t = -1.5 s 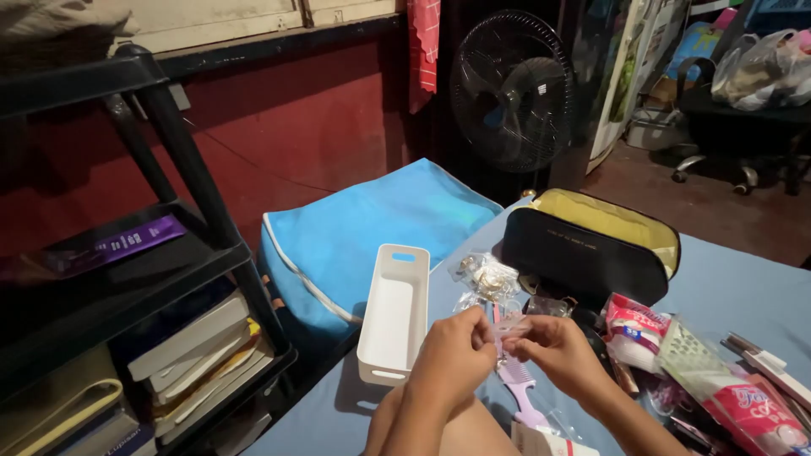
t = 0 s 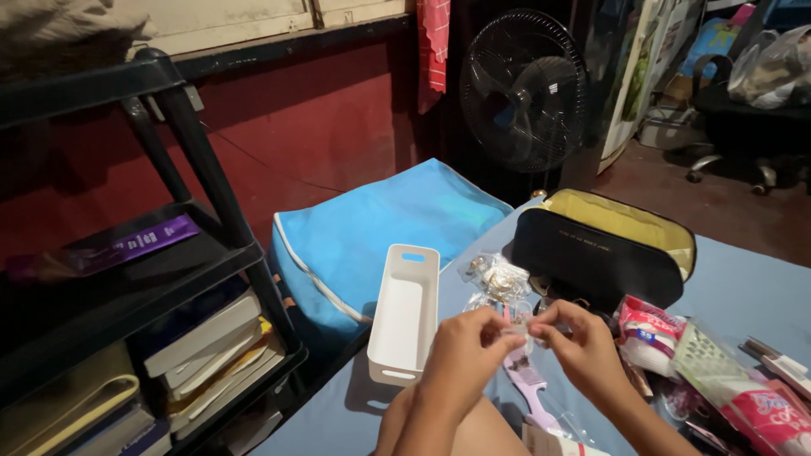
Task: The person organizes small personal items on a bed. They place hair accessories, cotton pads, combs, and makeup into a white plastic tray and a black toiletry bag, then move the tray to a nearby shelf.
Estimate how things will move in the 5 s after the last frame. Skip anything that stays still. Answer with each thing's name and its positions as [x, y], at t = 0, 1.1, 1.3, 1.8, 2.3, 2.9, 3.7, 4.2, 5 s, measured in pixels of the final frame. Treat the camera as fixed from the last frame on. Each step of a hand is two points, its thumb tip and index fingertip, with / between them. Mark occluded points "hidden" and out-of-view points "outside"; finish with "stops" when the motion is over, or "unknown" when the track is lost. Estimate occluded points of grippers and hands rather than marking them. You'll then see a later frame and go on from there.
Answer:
small clear jewelry bag: [517, 345] [499, 341] [497, 344] [452, 298] [383, 292] [359, 325] [358, 327] [357, 305] [405, 321]
small clear bag of pale accessories: hidden hidden hidden [595, 379] [577, 344] [448, 323] [406, 348] stops
left hand: [522, 340]/[513, 333] [494, 328]/[484, 337] [488, 330]/[483, 337] [426, 309]/[422, 300] [367, 309]/[375, 290] [370, 347]/[372, 349] [375, 352]/[371, 337] [364, 325]/[364, 309] [392, 305]/[402, 303]
right hand: [529, 324]/[534, 337] [576, 436]/[582, 441] [593, 417]/[591, 417] [613, 368]/[614, 364] [587, 350]/[585, 334] [464, 324]/[458, 301] [400, 331]/[391, 330] [435, 353]/[414, 352] [428, 302]/[416, 328]

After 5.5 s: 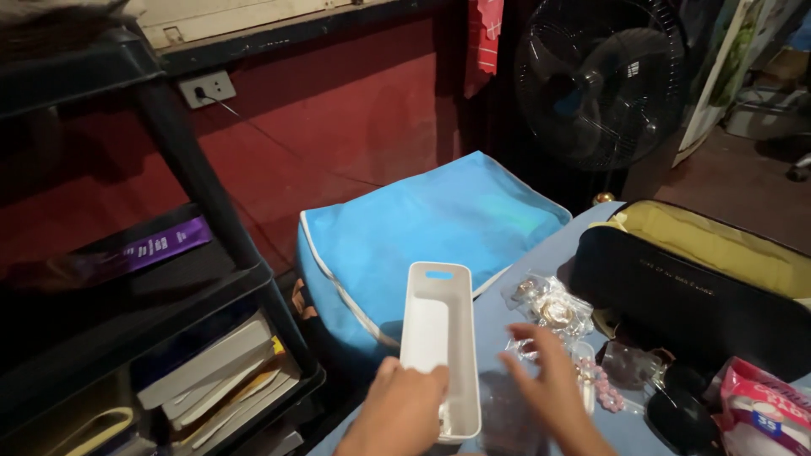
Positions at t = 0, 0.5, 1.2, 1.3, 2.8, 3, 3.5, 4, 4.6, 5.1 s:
small clear jewelry bag: hidden [558, 310] [496, 342] [449, 388] [442, 391] [442, 391] hidden hidden hidden hidden
small clear jewelry bag: hidden hidden hidden hidden [564, 311] [572, 319] [454, 358] [445, 403] [437, 395] [437, 395]
left hand: [416, 402]/[436, 397] [441, 430]/outside [446, 434]/[443, 439] [446, 436]/[441, 442] [437, 444]/[438, 440] [437, 443]/[435, 451] [452, 441]/[436, 395] [454, 440]/[434, 375] [457, 437]/[432, 435] [459, 434]/[431, 434]
right hand: [503, 356]/[508, 331] [564, 317]/[563, 286] [514, 310]/[501, 302] [483, 370]/[444, 355] [559, 317]/[581, 308] [583, 351]/[586, 322] [468, 345]/[457, 309] [435, 425]/[430, 394] [528, 318]/[522, 304] [563, 308]/[564, 311]

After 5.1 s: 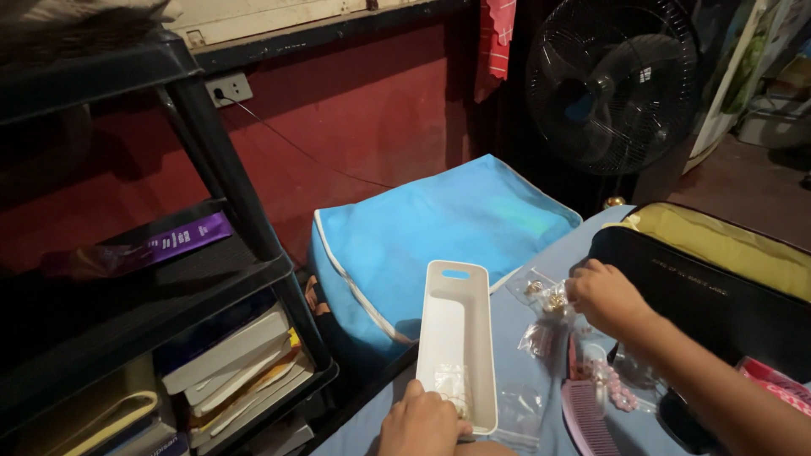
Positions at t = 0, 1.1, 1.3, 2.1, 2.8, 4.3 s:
small clear jewelry bag: [558, 301] [558, 301] [557, 299] [562, 304] [448, 370] [449, 384]
right hand: [573, 304]/[575, 308] [516, 325]/[487, 308] [563, 294]/[564, 275] [578, 310]/[570, 307] [459, 363]/[466, 364] [466, 363]/[452, 346]

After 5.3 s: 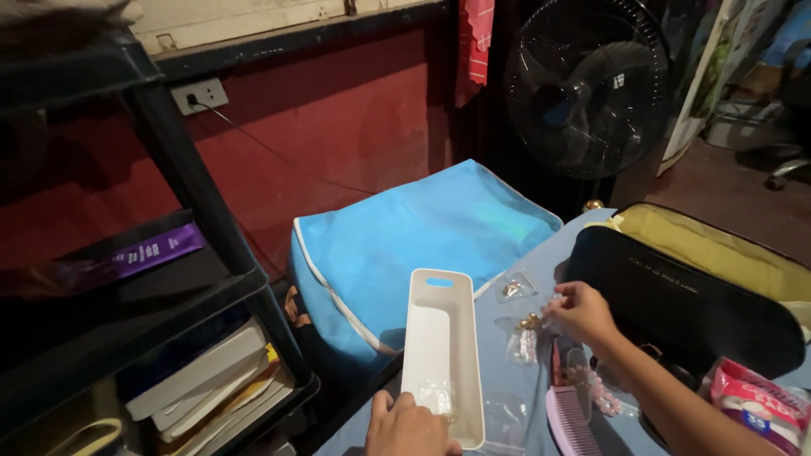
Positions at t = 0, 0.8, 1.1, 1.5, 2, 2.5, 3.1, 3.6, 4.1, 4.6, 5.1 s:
small clear bag of gold earrings: [531, 322] [446, 409] [439, 396] [439, 396] [439, 396] hidden hidden hidden hidden hidden hidden
small clear bag of earrings: [514, 289] [514, 289] [514, 289] [515, 289] [512, 267] [479, 325] [436, 399] stops
tiny clear zip bag: [522, 347] [522, 347] [522, 347] [522, 347] [522, 347] [522, 347] [522, 347] [534, 301] [434, 327] [438, 365] [451, 380]
left hand: [462, 445]/[437, 445] [461, 446]/[433, 410] [445, 415]/[443, 429] [458, 428]/[447, 431] [461, 453]/[443, 445] [452, 447]/[434, 408] [466, 448]/[436, 440] [462, 449]/[435, 442] [462, 452]/[432, 436] [462, 455]/[435, 435] [465, 448]/[435, 437]
right hand: [546, 310]/[554, 292] [437, 420]/[439, 411] [464, 381]/[455, 378] [519, 277]/[516, 256] [526, 265]/[543, 258] [442, 409]/[447, 399] [524, 330]/[503, 313] [536, 316]/[519, 310] [454, 344]/[438, 331] [432, 364]/[440, 358] [521, 443]/[514, 400]

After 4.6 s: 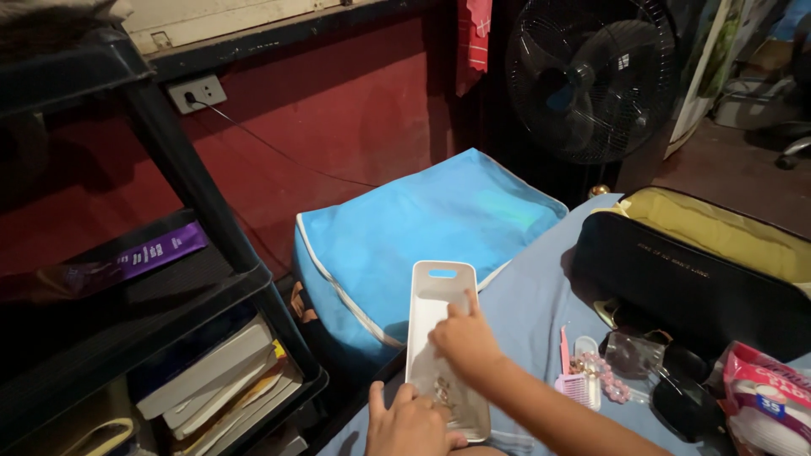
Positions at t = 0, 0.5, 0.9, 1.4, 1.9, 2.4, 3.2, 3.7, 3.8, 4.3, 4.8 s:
tiny clear zip bag: [442, 353] [455, 368] [455, 368] hidden hidden hidden hidden hidden hidden hidden hidden
empty clear zip bag: [516, 410] [520, 411] [511, 305] [442, 350] [427, 365] [444, 370] [454, 367] [454, 367] [454, 367] hidden hidden
pink bead bracelet packet: [602, 376] [602, 376] [602, 376] [602, 376] [602, 376] [602, 376] [595, 368] [591, 363] [579, 340] [441, 370] [438, 371]
left hand: [469, 441]/[441, 422] [471, 434]/[441, 424] [470, 437]/[448, 410] [433, 374]/[424, 375] [399, 357]/[411, 345] [425, 352]/[436, 344] [421, 375]/[451, 381] [443, 403]/[442, 412] [445, 413]/[441, 415] [437, 412]/[442, 415] [435, 397]/[438, 403]
right hand: [437, 352]/[445, 347] [527, 428]/[520, 386] [495, 329]/[499, 283] [444, 339]/[441, 332] [444, 424]/[434, 359] [460, 420]/[462, 411] [558, 362]/[515, 353] [578, 361]/[593, 359] [567, 333]/[581, 342] [443, 359]/[438, 356] [444, 372]/[423, 356]

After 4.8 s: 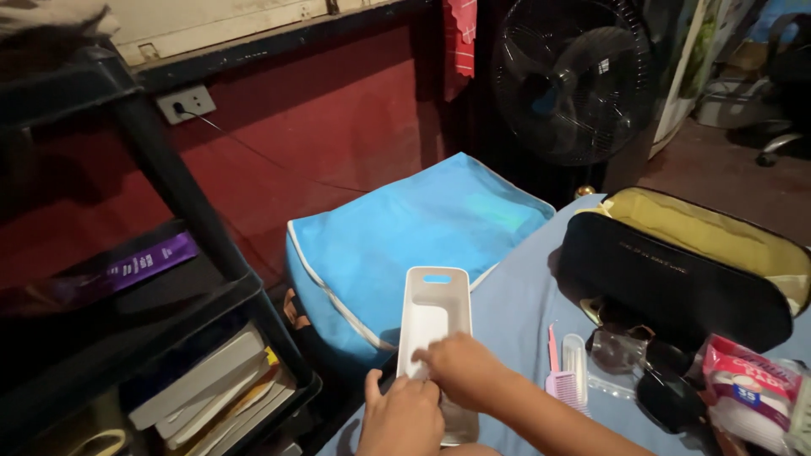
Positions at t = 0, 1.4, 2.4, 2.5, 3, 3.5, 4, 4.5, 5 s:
pink bead bracelet packet: [431, 375] [448, 381] stops
slim clear plastic case: [575, 369] [440, 336] [453, 344] stops
thin pink eyebrow razor: [553, 350] [553, 350] [536, 280] [502, 269] [442, 352] [441, 342] stops
right hand: [437, 376]/[416, 360] [441, 318]/[431, 298] [536, 299]/[550, 298] [501, 288]/[506, 287] [448, 338]/[445, 324] [503, 345]/[510, 332] outside outside/[602, 441] [644, 418]/[681, 404]

